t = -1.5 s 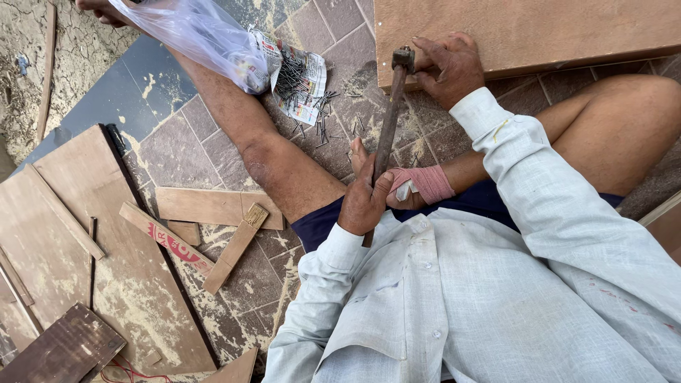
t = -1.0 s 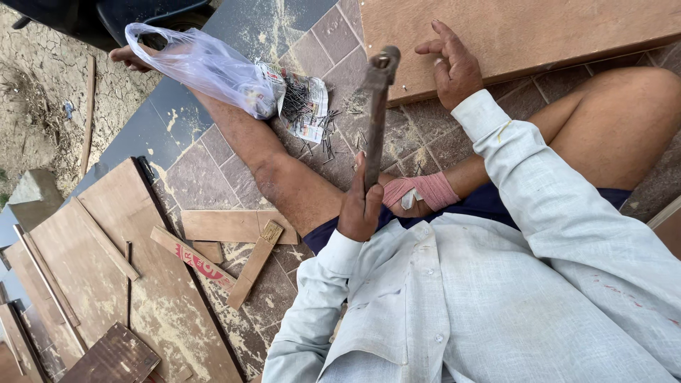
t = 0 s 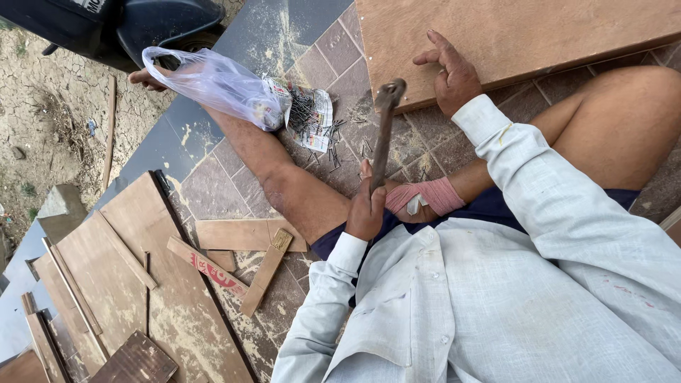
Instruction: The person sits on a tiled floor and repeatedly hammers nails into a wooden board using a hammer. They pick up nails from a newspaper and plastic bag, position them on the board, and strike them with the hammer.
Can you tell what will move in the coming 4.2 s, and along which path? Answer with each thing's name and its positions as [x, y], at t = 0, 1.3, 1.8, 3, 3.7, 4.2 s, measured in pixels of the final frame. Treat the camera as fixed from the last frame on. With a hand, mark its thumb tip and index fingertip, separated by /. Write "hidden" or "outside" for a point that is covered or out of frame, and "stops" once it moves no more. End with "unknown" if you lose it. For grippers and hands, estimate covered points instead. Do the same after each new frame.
hammer with wooden handle: [383, 144] [315, 92] [333, 89] [364, 206] [382, 204] [397, 185]
left hand: [379, 192]/[382, 181] [370, 122]/[365, 117] [362, 94]/[361, 99] [371, 228]/[376, 226] [391, 228]/[392, 224] [408, 223]/[406, 216]
right hand: [447, 72]/[431, 32] [453, 70]/[433, 35] [422, 112]/[410, 104] [428, 146]/[426, 139] [476, 76]/[478, 71] [471, 79]/[473, 77]

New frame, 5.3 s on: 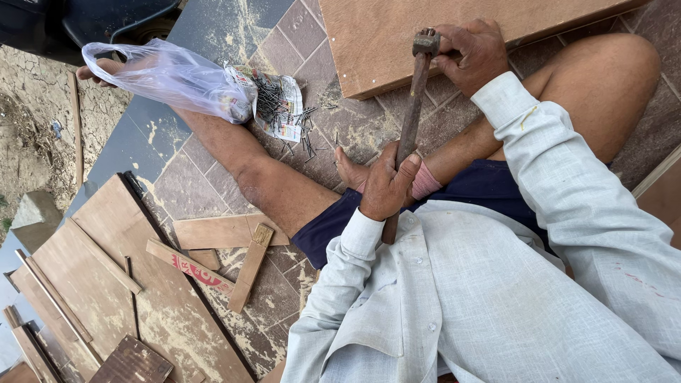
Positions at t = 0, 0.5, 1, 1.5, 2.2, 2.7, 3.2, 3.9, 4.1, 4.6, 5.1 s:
hammer with wooden handle: [411, 122] [414, 118] [403, 117] [394, 130] [402, 110] [391, 103] [362, 92] [178, 224] [390, 114] [402, 98] [387, 131]
left hand: [416, 157]/[412, 151] [418, 151]/[416, 150] [406, 146]/[406, 145] [399, 154]/[405, 155] [400, 146]/[407, 144] [388, 156]/[395, 145] [357, 132]/[369, 131] [321, 194]/[335, 150] [381, 116]/[386, 122] [390, 142]/[385, 135] [388, 159]/[391, 166]
right hand: [439, 58]/[438, 34] [438, 56]/[437, 29] [435, 65]/[435, 28] [443, 65]/[439, 31] [430, 62]/[438, 53] [438, 59]/[442, 37] [468, 18]/outside stops

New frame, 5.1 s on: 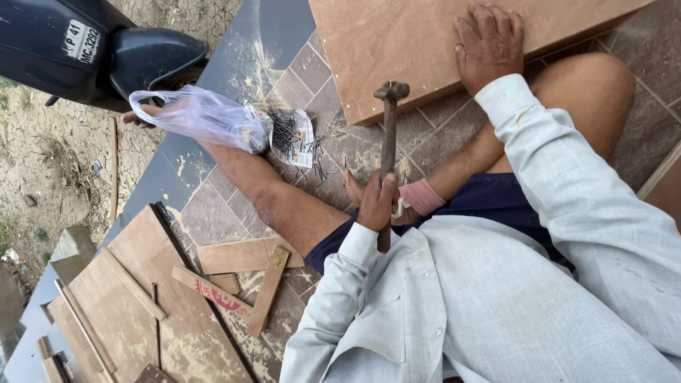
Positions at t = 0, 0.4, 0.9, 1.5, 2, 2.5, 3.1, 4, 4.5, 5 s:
hammer with wooden handle: [388, 152] [407, 195] [402, 197] [402, 197] [402, 197] [403, 193] [402, 194] [402, 194] [403, 200] [413, 159]
small steel nail: hidden hidden hidden hidden [490, 34] [488, 30] [496, 70] [481, 58] [479, 63] [475, 65]
left hand: [393, 179]/[397, 185] [414, 187]/[411, 201] [332, 144]/[323, 141] [383, 112]/[384, 111] [402, 132]/[398, 129] [407, 224]/[393, 203] [405, 221]/[391, 202] [406, 220]/[393, 203] [408, 214]/[411, 210] [419, 201]/[404, 168]
right hand: [457, 54]/[460, 33] [500, 62]/[492, 47] [461, 101]/[453, 91] [445, 112]/[437, 107] [490, 63]/[490, 47] [492, 29]/[496, 23] [501, 71]/[491, 67] [481, 62]/[482, 53] [479, 64]/[481, 58] [477, 65]/[476, 42]

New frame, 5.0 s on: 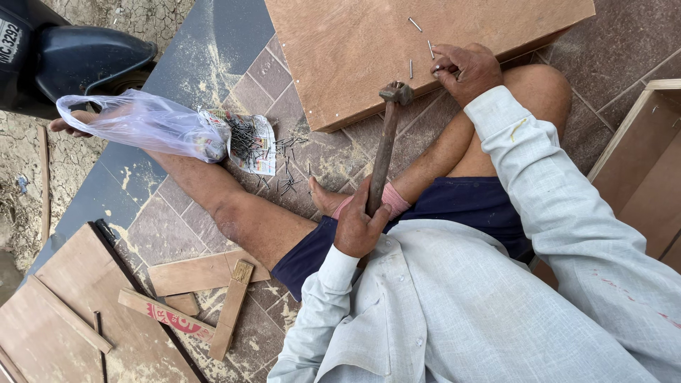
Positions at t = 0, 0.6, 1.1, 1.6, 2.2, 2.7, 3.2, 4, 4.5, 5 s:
hammer with wooden handle: [381, 165] [376, 106] [370, 144] [375, 164] [378, 164] [379, 162] [376, 161] [381, 162] [404, 136] [385, 108]
small steel nail: [435, 72] [431, 70] [435, 72] [439, 74] [441, 71] [443, 68] [448, 63] [441, 68] [438, 72] [430, 73]
left hand: [388, 207]/[371, 174] [378, 178]/[374, 142] [376, 183]/[365, 156] [383, 199]/[365, 175] [389, 198]/[372, 171] [394, 200]/[375, 171] [394, 199]/[373, 172] [398, 200]/[377, 172] [400, 178]/[389, 154] [384, 170]/[380, 135]
right hand: [437, 72]/[435, 50] [439, 54]/[438, 27] [430, 51]/[436, 38] [437, 72]/[440, 61] [455, 70]/[454, 66] [446, 72]/[443, 61] [447, 70]/[446, 61] [440, 71]/[442, 63] [440, 73]/[439, 48] [456, 58]/[452, 33]

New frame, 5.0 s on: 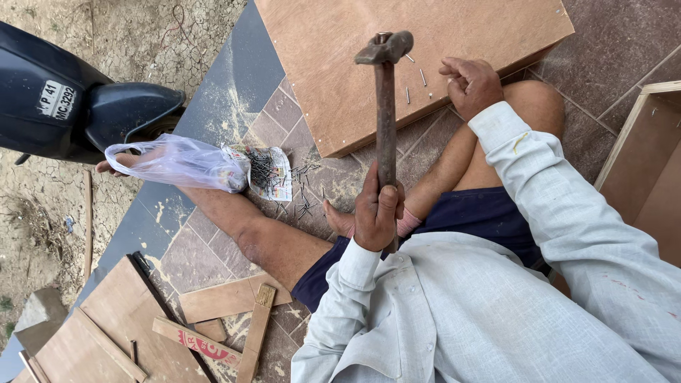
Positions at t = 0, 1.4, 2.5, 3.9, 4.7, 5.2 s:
hammer with wooden handle: [386, 133] [388, 152] [402, 135] [358, 242] stops
plywood box with nailed panel: [406, 53] [406, 53] [406, 53] [430, 49] [354, 84] [359, 81]
small steel nail: [408, 95] [408, 95] [408, 95] [408, 95] [408, 95] [336, 117]
left hand: [389, 189]/[384, 157] [389, 170]/[391, 172] [392, 179]/[385, 171] [365, 208]/[353, 210] [283, 128]/[263, 126] [352, 126]/[351, 113]
right hand: [452, 81]/[445, 59] [445, 74]/[445, 44] [452, 70]/[450, 40] [546, 13]/outside [463, 84]/[490, 37] [465, 88]/[478, 56]

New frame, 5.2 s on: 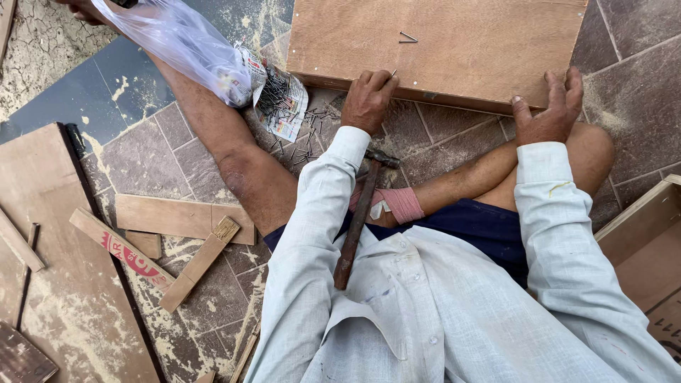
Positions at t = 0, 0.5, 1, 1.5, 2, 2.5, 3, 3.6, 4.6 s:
hammer with wooden handle: [360, 216] [360, 216] [360, 216] [363, 214] [361, 214] [372, 212] [528, 149] [543, 146] [665, 114]
small steel nail: [394, 73] [432, 144] [480, 102] [538, 91] [514, 93] [508, 95] hidden hidden hidden
left hand: [390, 90]/[395, 75] [433, 144]/[428, 132] [397, 156]/[392, 141] [365, 202]/[354, 181] [359, 213]/[349, 192] [369, 209]/[371, 206] [463, 172]/[459, 139] [477, 165]/[472, 132] [476, 167]/[478, 129]
right hand: [516, 103]/[547, 77] [441, 148]/[440, 136] [478, 105]/[483, 99] [534, 100]/[538, 93] [517, 101]/[524, 93] [513, 100]/[521, 93] [506, 103]/[514, 96] [501, 101]/[512, 95] [539, 29]/[541, 24]

